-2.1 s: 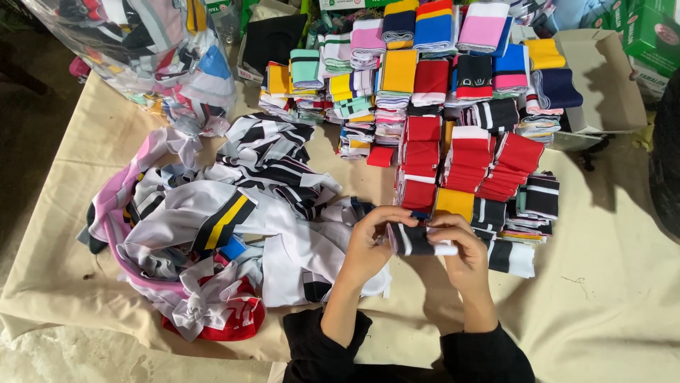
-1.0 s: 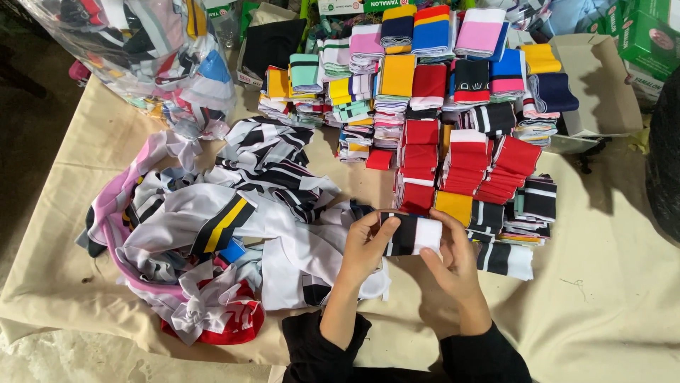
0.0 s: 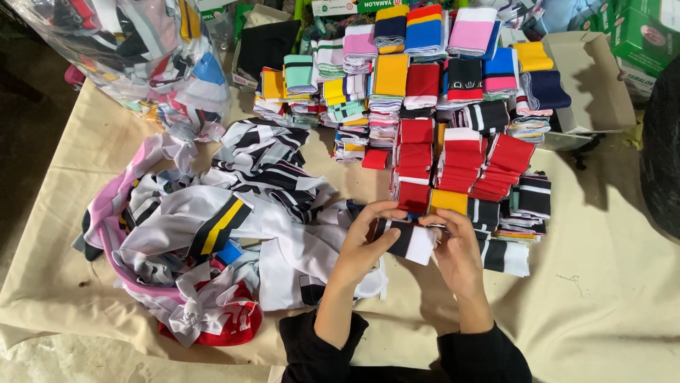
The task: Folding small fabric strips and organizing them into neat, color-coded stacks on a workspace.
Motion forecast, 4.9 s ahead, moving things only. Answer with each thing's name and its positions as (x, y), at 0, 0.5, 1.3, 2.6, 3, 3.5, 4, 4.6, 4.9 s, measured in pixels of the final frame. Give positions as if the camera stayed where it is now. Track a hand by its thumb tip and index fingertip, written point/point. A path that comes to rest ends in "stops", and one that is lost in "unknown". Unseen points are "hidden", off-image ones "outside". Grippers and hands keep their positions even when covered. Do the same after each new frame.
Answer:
black fabric strip with wide white band: (405, 240) (411, 242) (499, 256) (502, 253) (504, 255) (503, 254) stops
left hand: (401, 233)/(398, 204) (406, 240)/(404, 208) (406, 234)/(410, 212) (409, 237)/(413, 216) (409, 235)/(412, 215) (383, 214)/(385, 201) (278, 225)/(267, 217) (318, 206)/(317, 189) (318, 198)/(324, 193)
right hand: (456, 238)/(439, 213) (425, 251)/(428, 232) (522, 254)/(523, 246) (480, 257)/(501, 242) (448, 258)/(494, 239) (451, 255)/(494, 238) (375, 244)/(371, 234) (363, 233)/(356, 229) (366, 236)/(363, 217)

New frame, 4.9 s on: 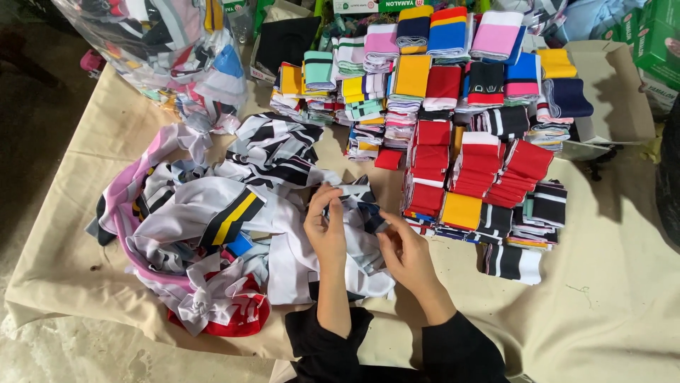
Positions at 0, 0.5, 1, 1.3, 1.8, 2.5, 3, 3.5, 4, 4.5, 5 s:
black fabric strip with thin white stripe: (353, 200) (375, 216) (387, 234) (430, 256) (404, 256) (383, 214) (385, 209) (403, 228) (382, 250) (396, 262) (413, 263)
left hand: (335, 196)/(341, 190) (357, 230)/(360, 233) (360, 203)/(371, 186) (335, 194)/(340, 182) (360, 194)/(358, 173) (377, 194)/(385, 201) (383, 200)/(388, 204) (404, 219)/(407, 212) (357, 194)/(364, 201) (410, 220)/(416, 219) (430, 251)/(419, 189)
right hand: (381, 236)/(378, 217) (406, 228)/(405, 230) (439, 255)/(431, 266) (524, 302)/(528, 303) (479, 252)/(479, 243) (396, 202)/(396, 221) (393, 202)/(397, 212) (411, 217)/(412, 210) (404, 294)/(408, 302) (410, 239)/(414, 227) (431, 235)/(428, 230)

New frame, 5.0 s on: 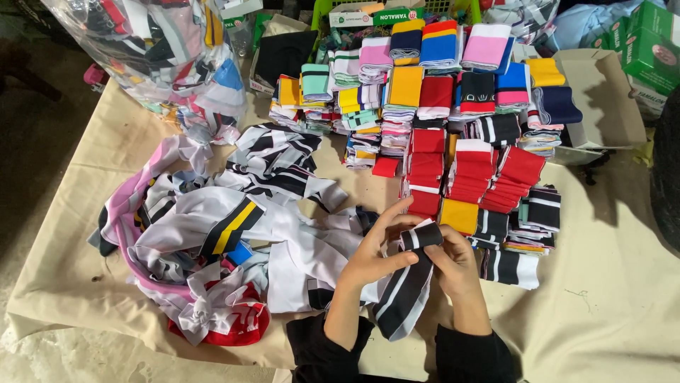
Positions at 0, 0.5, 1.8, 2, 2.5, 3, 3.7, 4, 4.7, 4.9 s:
black fabric strip with thin white stripe: (409, 271) (415, 268) (412, 268) (412, 261) (423, 258) (420, 251) (419, 243) (417, 243) (408, 235) (406, 233)
left hand: (424, 259)/(413, 198) (412, 237)/(408, 230) (408, 235)/(412, 230) (410, 232)/(412, 227) (416, 242)/(418, 229) (417, 239)/(418, 234) (417, 242)/(412, 218) (412, 236)/(416, 225) (408, 228)/(413, 215) (408, 228)/(413, 218)
right hand: (426, 243)/(424, 238) (429, 241)/(426, 241) (434, 253)/(428, 226) (422, 247)/(426, 221) (433, 243)/(430, 245) (437, 239)/(428, 237) (430, 238)/(427, 233) (435, 238)/(426, 237) (439, 235)/(435, 211) (418, 244)/(424, 218)

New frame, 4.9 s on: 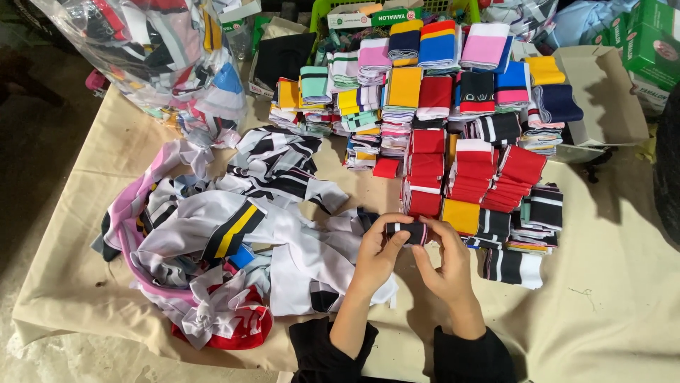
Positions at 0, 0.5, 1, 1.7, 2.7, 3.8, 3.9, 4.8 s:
black fabric strip with thin white stripe: (406, 233) (422, 239) (423, 250) (407, 230) (409, 236) (496, 221) (495, 221) (477, 230)
left hand: (408, 228)/(412, 218) (408, 235)/(409, 229) (407, 226)/(422, 230) (396, 224)/(406, 222) (405, 236)/(396, 207) (395, 232)/(393, 207) (397, 233)/(395, 207) (350, 214)/(339, 196)
right hand: (418, 244)/(423, 217) (437, 237)/(434, 233) (441, 234)/(428, 234) (419, 244)/(431, 205) (425, 255)/(422, 226) (502, 226)/(516, 221) (505, 225)/(515, 221) (504, 240)/(500, 230)

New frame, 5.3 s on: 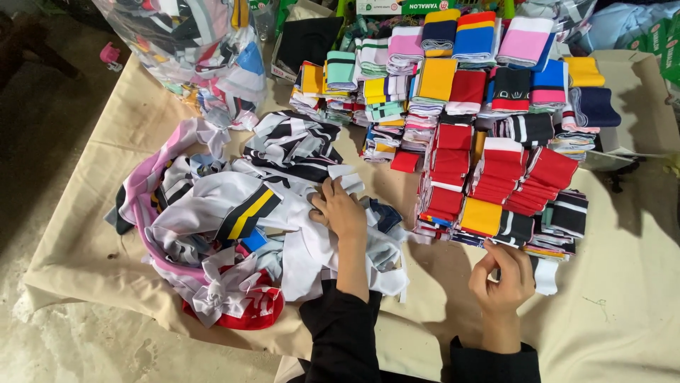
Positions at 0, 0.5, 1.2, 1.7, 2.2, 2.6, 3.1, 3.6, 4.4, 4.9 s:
black fabric strip with thin white stripe: (343, 179) (362, 173) (428, 233) (428, 241) (442, 244) (435, 245) (416, 241) (415, 238) (448, 259) (444, 259)
left hand: (349, 198)/(339, 180) (373, 183)/(366, 183) (428, 250)/(424, 232) (419, 228)/(419, 234) (420, 264)/(426, 260) (391, 256)/(406, 221) (356, 227)/(362, 214) (299, 218)/(295, 225) (437, 246)/(451, 255) (446, 247)/(445, 237)
right hand: (497, 255)/(491, 248) (458, 255)/(442, 249) (444, 229)/(451, 226) (477, 252)/(469, 251) (488, 228)/(489, 232) (527, 230)/(529, 233) (505, 252)/(509, 268) (528, 250)/(512, 244) (489, 250)/(476, 244) (465, 237)/(465, 231)

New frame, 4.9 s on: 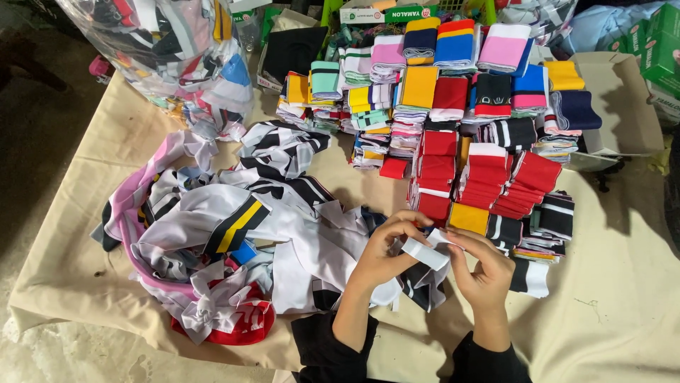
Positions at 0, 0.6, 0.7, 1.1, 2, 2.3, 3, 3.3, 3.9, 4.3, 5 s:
black fabric strip with thin white stripe: (427, 266) (430, 264) (431, 261) (434, 261) (444, 257) (433, 251) (433, 257) (436, 260) (435, 258) (446, 255) (441, 253)
left hand: (430, 253)/(429, 243) (434, 251)/(426, 240) (438, 248)/(432, 230) (436, 248)/(432, 238) (447, 260)/(440, 255) (435, 246)/(428, 243) (440, 257)/(432, 215) (441, 254)/(438, 241) (433, 243)/(423, 227) (444, 250)/(442, 233) (438, 250)/(436, 236)
right hand: (449, 242)/(449, 235) (439, 250)/(450, 234) (451, 245)/(459, 233) (455, 244)/(466, 238) (465, 246)/(483, 235) (447, 255)/(472, 238) (451, 248)/(450, 246) (456, 249)/(457, 247) (453, 246)/(449, 244) (459, 249)/(467, 231) (456, 247)/(457, 237)

